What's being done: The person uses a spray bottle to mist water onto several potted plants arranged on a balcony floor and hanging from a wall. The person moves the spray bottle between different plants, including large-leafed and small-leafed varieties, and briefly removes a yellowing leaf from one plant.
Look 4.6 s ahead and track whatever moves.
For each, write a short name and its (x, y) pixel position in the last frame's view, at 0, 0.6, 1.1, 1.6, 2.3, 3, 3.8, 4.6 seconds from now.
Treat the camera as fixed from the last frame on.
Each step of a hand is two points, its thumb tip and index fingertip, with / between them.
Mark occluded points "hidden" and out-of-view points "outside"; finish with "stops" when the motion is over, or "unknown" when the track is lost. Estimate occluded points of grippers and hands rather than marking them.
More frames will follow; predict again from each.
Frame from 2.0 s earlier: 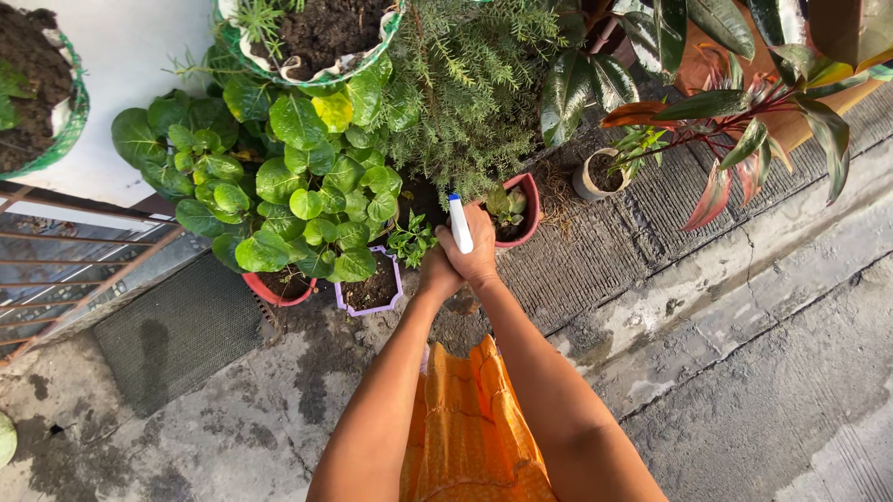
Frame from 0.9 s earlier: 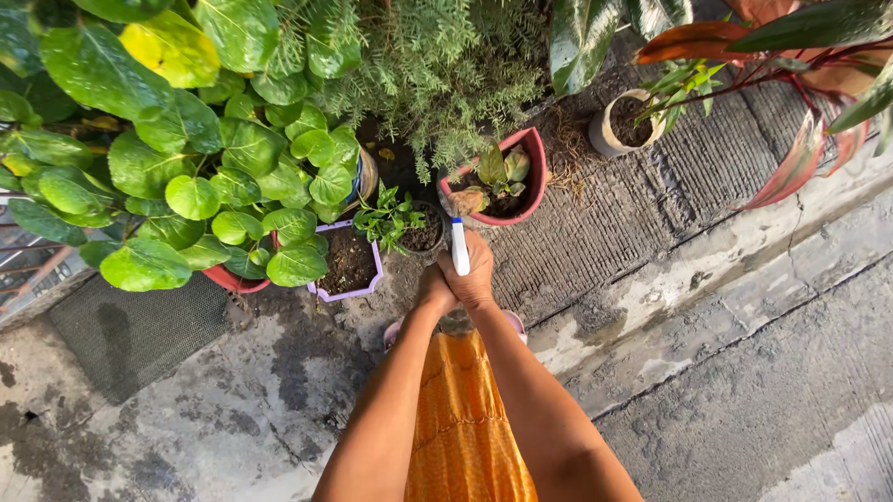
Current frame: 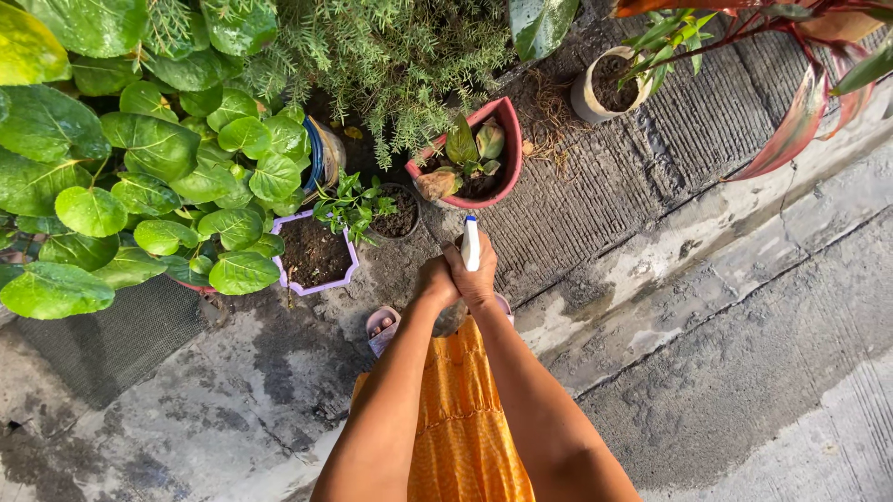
spray bottle with white and blue nozzle: (470, 250) (469, 246) (382, 240) (210, 191) (194, 204) (204, 212) (183, 246) (326, 266)
small yellow leaf: hidden hidden hidden hidden hidden hidden (242, 70) (355, 101)
left hand: (469, 271)/(462, 266) (463, 270)/(456, 264) (412, 263)/(404, 238) (78, 83)/(91, 81) (154, 49)/(157, 31) (132, 119)/(108, 99) (78, 121)/(74, 133) (299, 151)/(295, 152)
right hand: (444, 244)/(461, 242) (444, 245)/(458, 243) (350, 245)/(353, 217) (192, 181)/(184, 160) (177, 214)/(151, 179) (177, 219)/(164, 195) (163, 259)/(154, 236) (306, 272)/(304, 247)

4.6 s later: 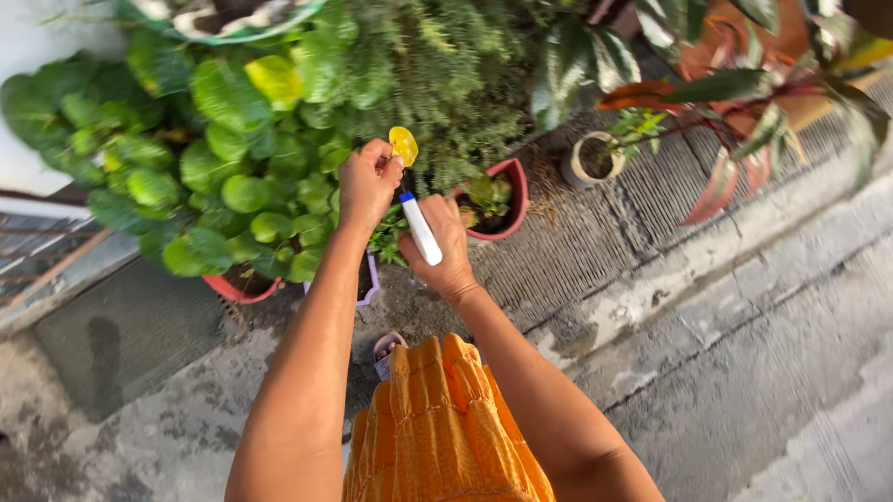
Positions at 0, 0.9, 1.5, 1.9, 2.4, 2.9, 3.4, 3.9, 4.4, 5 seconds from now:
spray bottle with white and blue nozzle: (424, 237) (621, 264) (544, 228) (405, 201) (332, 225) (281, 259) (225, 265) (248, 221) (315, 215) (380, 216)
small yellow leaf: (402, 145) (599, 201) (576, 225) stops
left hand: (401, 159)/(396, 160) (629, 213)/(667, 192) (506, 172)/(503, 145) (365, 181)/(355, 163) (314, 225)/(300, 203) (265, 234)/(250, 205) (246, 239)/(234, 217) (254, 237)/(251, 209) (269, 210)/(267, 181) (334, 212)/(331, 186)
right hand: (407, 241)/(412, 219) (604, 247)/(627, 236) (526, 221)/(540, 197) (381, 200)/(394, 189) (311, 234)/(324, 223) (263, 275)/(274, 257) (204, 274)/(207, 257) (217, 215)/(227, 210) (291, 212)/(306, 209) (353, 216)/(370, 212)

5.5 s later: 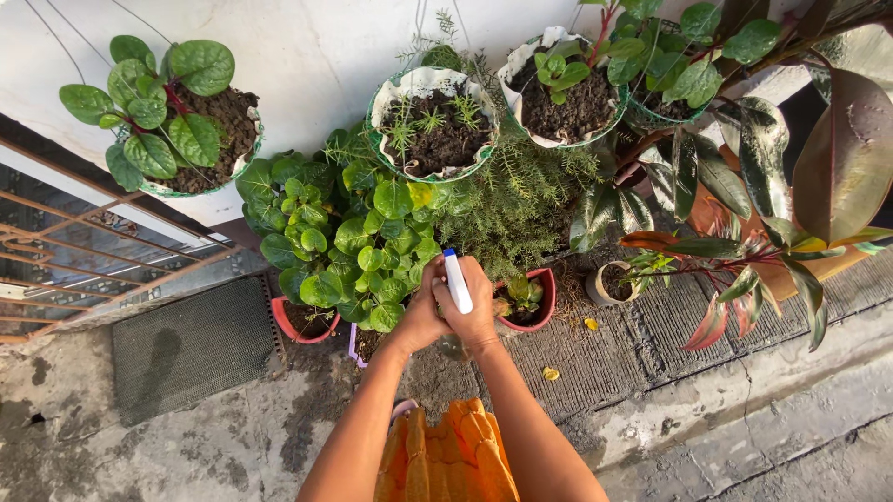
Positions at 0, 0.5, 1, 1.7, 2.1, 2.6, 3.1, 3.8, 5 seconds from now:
spray bottle with white and blue nozzle: (458, 289) (482, 263) (515, 225) (536, 184) (565, 172) (596, 181) (611, 174) (614, 174) (623, 151)
left hand: (470, 325)/(445, 256) (494, 259)/(493, 251) (552, 203)/(530, 208) (589, 165)/(561, 167) (626, 155)/(583, 150) (643, 174)/(611, 155) (661, 161)/(620, 153) (664, 162)/(625, 143) (682, 133)/(634, 119)
right hand: (437, 283)/(444, 273) (448, 266)/(484, 236) (530, 249)/(562, 207) (490, 244)/(549, 187) (510, 229)/(572, 185) (550, 236)/(581, 193) (560, 223)/(593, 180) (565, 223)/(594, 183) (564, 197)/(597, 162)

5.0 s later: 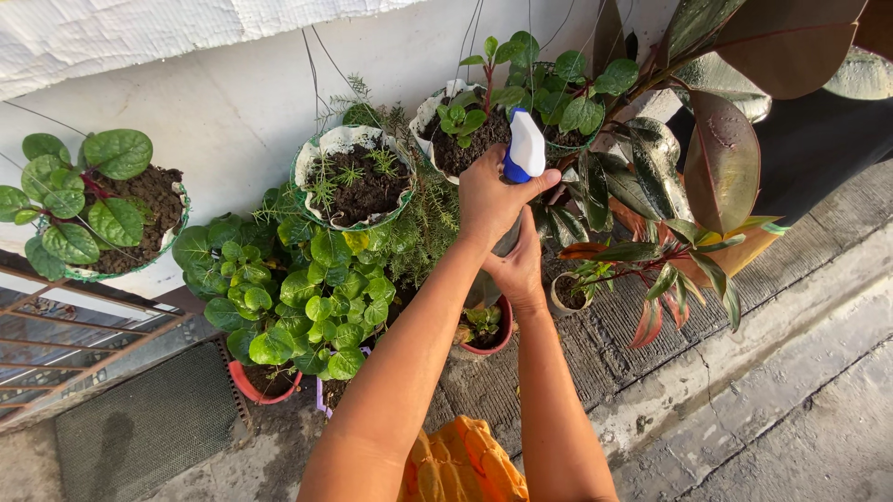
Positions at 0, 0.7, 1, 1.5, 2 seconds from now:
spray bottle with white and blue nozzle: (513, 195) (482, 222) (481, 220) (499, 218) (501, 218)
left hand: (557, 176)/(521, 165) (517, 198)/(491, 202) (516, 198)/(490, 198) (536, 198)/(508, 192) (539, 198)/(512, 195)
right hand: (467, 243)/(494, 206) (450, 270)/(470, 232) (447, 272)/(470, 230) (461, 264)/(484, 229) (463, 260)/(486, 222)

